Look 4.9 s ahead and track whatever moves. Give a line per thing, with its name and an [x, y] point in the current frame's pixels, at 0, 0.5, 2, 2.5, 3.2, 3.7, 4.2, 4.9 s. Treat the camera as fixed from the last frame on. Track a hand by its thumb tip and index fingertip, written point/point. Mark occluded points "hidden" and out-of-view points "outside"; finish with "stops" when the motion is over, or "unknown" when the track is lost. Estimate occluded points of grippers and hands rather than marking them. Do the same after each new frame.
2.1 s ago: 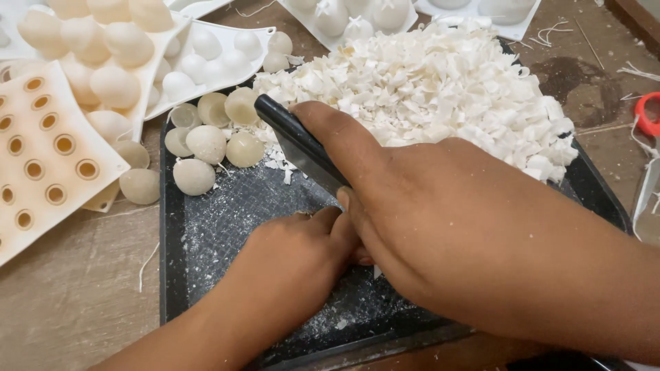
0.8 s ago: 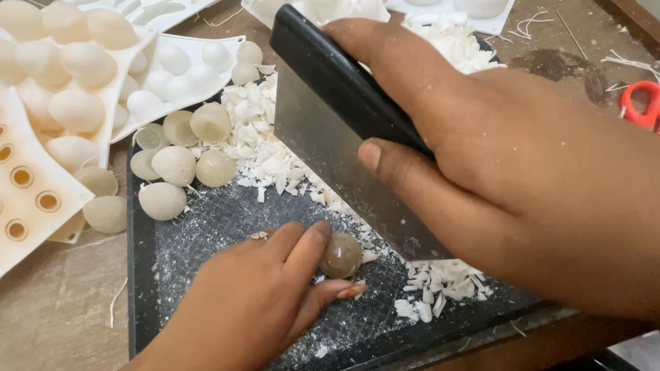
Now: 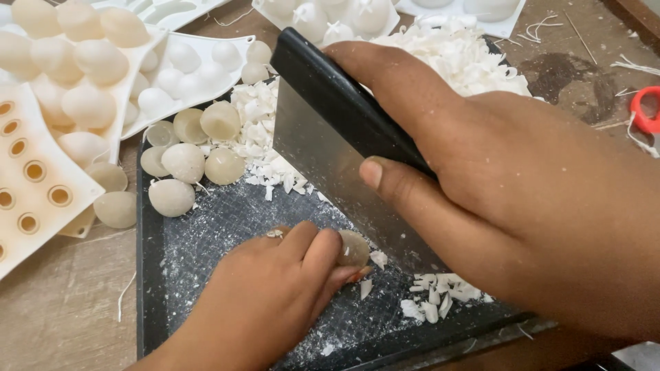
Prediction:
metal bench scraper with black handle: [353, 163] [343, 169] [360, 170] [348, 168] [310, 178] [363, 171] [349, 167] [303, 170]
translucent beige egg-shaped wax shell: [350, 250] [349, 252] [360, 255] [360, 258] [362, 258] [364, 258] [363, 257] hidden
left hand: [352, 276]/[321, 258] [350, 275]/[320, 262] [326, 280]/[331, 264] [323, 280]/[328, 263] [331, 284]/[339, 250] [349, 288]/[331, 271] [347, 281]/[336, 264] [340, 282]/[341, 249]
right hand: [384, 174]/[343, 53] [365, 195]/[339, 72] [381, 185]/[358, 89] [377, 188]/[334, 90] [334, 224]/[301, 127] [390, 187]/[364, 84] [366, 186]/[342, 95] [336, 233]/[305, 117]

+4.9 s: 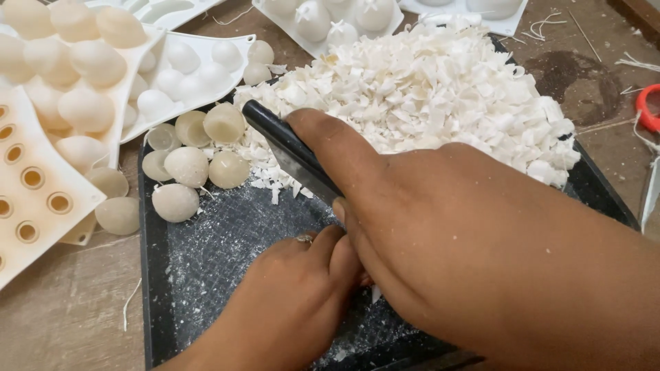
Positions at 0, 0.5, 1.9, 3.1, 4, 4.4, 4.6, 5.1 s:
metal bench scraper with black handle: [311, 173] [272, 168] [375, 168] [365, 176] [357, 170] [310, 170] [274, 154] [403, 143]
left hand: [348, 283]/[348, 250] [343, 291]/[346, 276] [363, 276]/[336, 271] [374, 282]/[345, 274] [362, 282]/[350, 270] [352, 291]/[350, 263] [342, 294]/[344, 270] [377, 288]/[347, 277]
right hand: [345, 236]/[312, 120] [350, 306]/[319, 162] [405, 175]/[375, 80] [373, 192]/[356, 95] [382, 192]/[353, 99] [355, 238]/[313, 124] [357, 259]/[300, 140] [414, 142]/[388, 30]

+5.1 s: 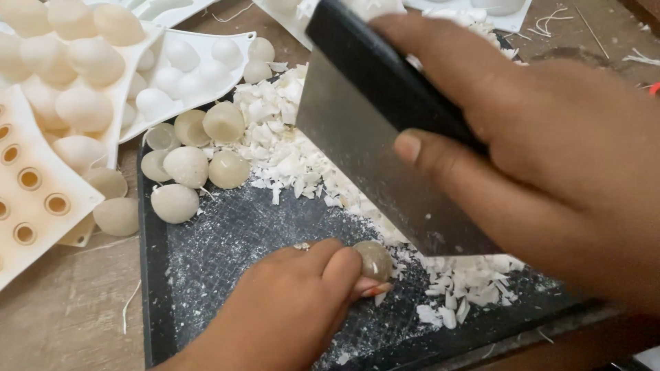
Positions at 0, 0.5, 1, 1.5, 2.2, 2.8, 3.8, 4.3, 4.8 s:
metal bench scraper with black handle: [392, 144] [410, 120] [431, 127] [422, 112] [397, 191] [359, 199] [413, 195] [403, 196] [308, 186]
translucent beige egg-shaped wax shell: [371, 262] [366, 261] [371, 270] [372, 272] [373, 271] [386, 273] [389, 268] stops
left hand: [371, 289]/[341, 278] [377, 279]/[337, 264] [351, 280]/[351, 248] [357, 288]/[356, 252] [367, 290]/[341, 278] [367, 285]/[359, 265] [364, 287]/[359, 273] [360, 286]/[357, 271] [351, 289]/[361, 250]
right hand: [403, 143]/[374, 30] [441, 120]/[422, 61] [456, 120]/outside [456, 105]/outside [434, 196]/[392, 85] [398, 234]/[363, 129] [429, 188]/[409, 78] [408, 191]/[387, 104] [416, 282]/[341, 164]

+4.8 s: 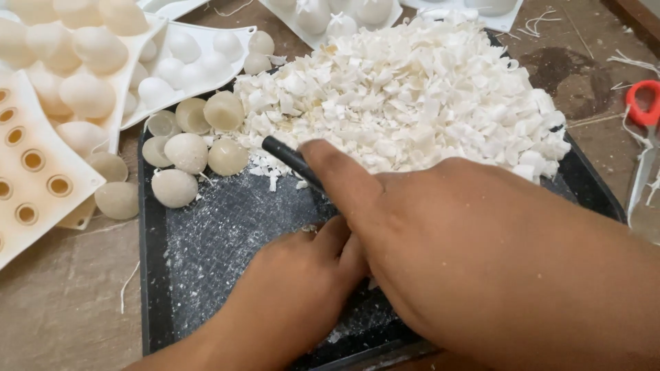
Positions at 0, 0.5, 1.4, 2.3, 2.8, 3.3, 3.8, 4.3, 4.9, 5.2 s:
metal bench scraper with black handle: [307, 173] [410, 184] [372, 177] [445, 113] [485, 96] [504, 65] [432, 69] [429, 63] [430, 61] [433, 58]
translucent beige egg-shaped wax shell: [383, 257] [384, 256] [383, 257] [383, 259] [381, 263] [380, 266] [377, 266] [381, 271] [377, 262] [379, 261]
left hand: [345, 275]/[356, 237] [362, 274]/[355, 262] [360, 268]/[355, 253] [370, 277]/[351, 264] [347, 275]/[348, 260] [349, 277]/[349, 264] [369, 284]/[339, 258] [369, 293]/[384, 263] [362, 285]/[358, 246] [359, 276]/[355, 246]
right hand: [408, 268]/[339, 153] [435, 178]/[400, 89] [386, 193]/[366, 101] [456, 106]/[432, 13] [522, 65]/[509, 81] outside/[534, 32] [504, 69]/[487, 28] [495, 58]/[485, 28] [505, 64]/[499, 8] [476, 48]/outside

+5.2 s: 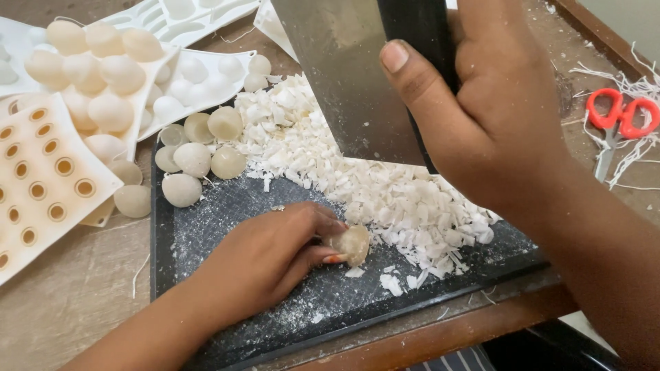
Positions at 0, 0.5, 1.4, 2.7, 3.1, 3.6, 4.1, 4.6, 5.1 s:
metal bench scraper with black handle: [366, 64] [355, 104] [358, 113] [364, 167] [376, 168] [329, 186] [369, 173] [382, 126] [383, 126]
translucent beige egg-shaped wax shell: [352, 245] [342, 235] [339, 232] [337, 234] [343, 234] [343, 240] [341, 241] [326, 246] [327, 247]
left hand: [333, 259]/[330, 232] [322, 249]/[332, 216] [346, 237]/[319, 212] [327, 229]/[307, 241] [333, 229]/[311, 243] [335, 231]/[311, 242] [333, 236]/[315, 240] [309, 271]/[278, 256] [330, 268]/[302, 238]
right hand: [394, 54]/[407, 6] [374, 100]/[355, 1] [375, 105]/[352, 18] [379, 155]/[346, 57] [384, 163]/[373, 62] [343, 213]/[307, 104] [368, 153]/[347, 75] [386, 117]/[369, 24] [388, 117]/[367, 23]

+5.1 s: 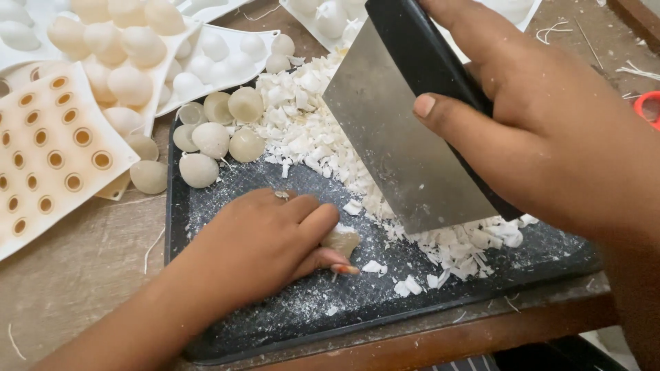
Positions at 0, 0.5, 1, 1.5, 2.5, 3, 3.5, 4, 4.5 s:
metal bench scraper with black handle: [415, 118] [374, 177] [371, 167] [368, 183] [374, 171] [355, 175] [341, 169] [362, 146] [364, 151]
translucent beige egg-shaped wax shell: [341, 243] [352, 240] [353, 243] [357, 244] stops
left hand: [344, 265]/[315, 232] [350, 252]/[321, 241] [351, 255]/[326, 241] [356, 253]/[328, 241] [356, 252]/[332, 240] [359, 251]/[333, 239] [360, 248]/[333, 238] [356, 253]/[333, 242] [355, 255]/[336, 240]
right hand: [423, 109]/outside [385, 184]/[362, 69] [396, 185]/[368, 63] [387, 200]/[363, 95] [387, 176]/[365, 61] [384, 204]/[353, 89] [350, 180]/[319, 74] [382, 142]/[349, 31] [390, 159]/[353, 45]

